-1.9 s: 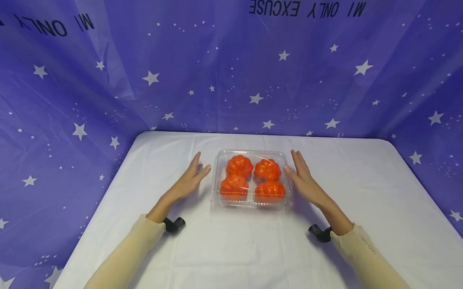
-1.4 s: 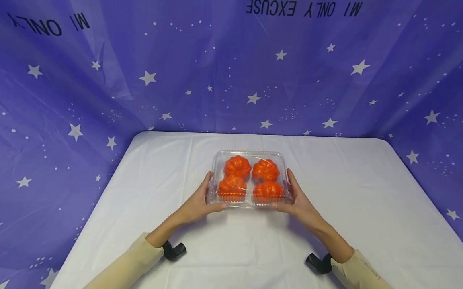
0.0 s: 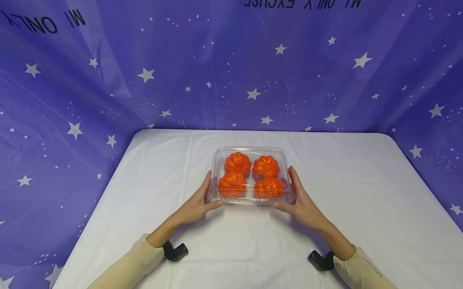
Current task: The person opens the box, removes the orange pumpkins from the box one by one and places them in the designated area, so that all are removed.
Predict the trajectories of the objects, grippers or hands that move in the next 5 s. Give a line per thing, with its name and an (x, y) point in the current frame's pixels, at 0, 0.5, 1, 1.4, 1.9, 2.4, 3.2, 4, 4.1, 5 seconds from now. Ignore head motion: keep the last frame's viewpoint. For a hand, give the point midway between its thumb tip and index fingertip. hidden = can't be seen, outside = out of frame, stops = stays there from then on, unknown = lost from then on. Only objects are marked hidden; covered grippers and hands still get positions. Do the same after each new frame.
right hand: (281, 184) (281, 185) (282, 185) (283, 184) (281, 183) (277, 188) (276, 181) (264, 188) (264, 189) (268, 185)

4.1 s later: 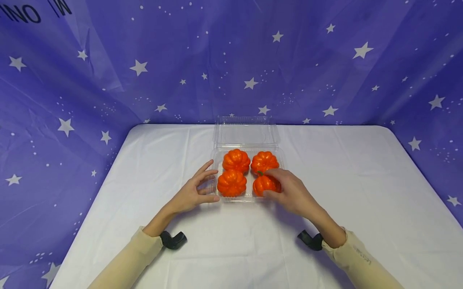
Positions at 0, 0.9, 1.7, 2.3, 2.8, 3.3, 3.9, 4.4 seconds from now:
small orange pumpkin: (267, 185) (266, 183) (273, 178) (283, 177) (289, 177) (298, 173) (310, 166) (313, 164)
right hand: (263, 184) (267, 180) (277, 180) (287, 181) (292, 181) (302, 174) (312, 166) (316, 162)

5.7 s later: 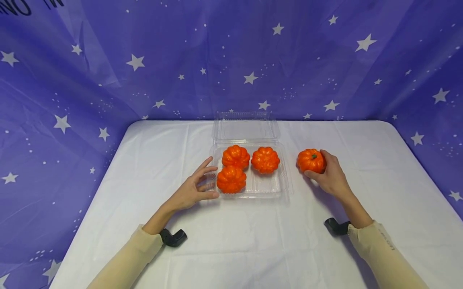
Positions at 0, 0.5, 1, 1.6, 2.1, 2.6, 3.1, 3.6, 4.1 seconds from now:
right hand: (314, 162) (315, 161) (316, 162) (294, 162) (275, 164) (263, 156) (261, 159) stops

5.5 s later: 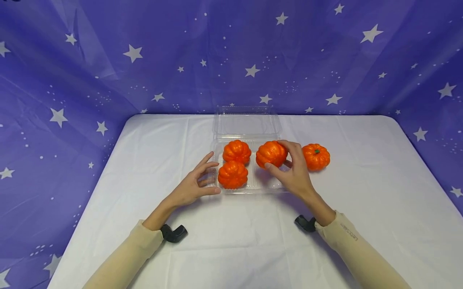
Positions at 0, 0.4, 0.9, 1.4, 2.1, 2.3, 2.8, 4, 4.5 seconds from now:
small orange pumpkin: (271, 155) (274, 160) (278, 161) (291, 163) (302, 168) (306, 169) (314, 169) (335, 168) (345, 168)
right hand: (270, 153) (276, 155) (282, 159) (296, 163) (306, 165) (307, 165) (317, 169) (336, 171) (344, 170)

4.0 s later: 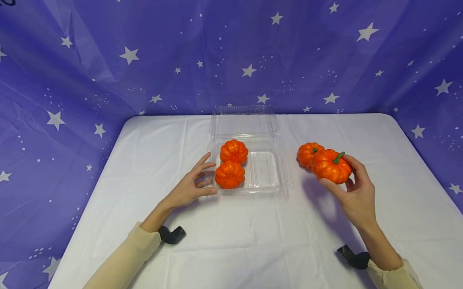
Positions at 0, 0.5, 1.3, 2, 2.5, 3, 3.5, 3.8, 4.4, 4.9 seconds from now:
small orange pumpkin: (331, 167) (342, 166) (349, 156) (343, 155) stops
right hand: (333, 169) (341, 168) (354, 155) (346, 152) (345, 155) (346, 155) (352, 153) (353, 154) (330, 155) (295, 161)

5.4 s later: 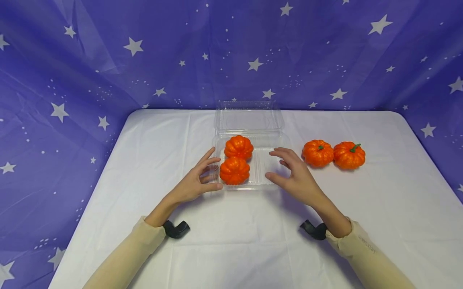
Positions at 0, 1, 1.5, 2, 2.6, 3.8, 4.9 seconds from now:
small orange pumpkin: (234, 170) (235, 171) (236, 172) (237, 171) (240, 166) (250, 165) (259, 166)
right hand: (267, 165) (237, 169) (241, 169) (241, 168) (245, 164) (254, 161) (264, 163)

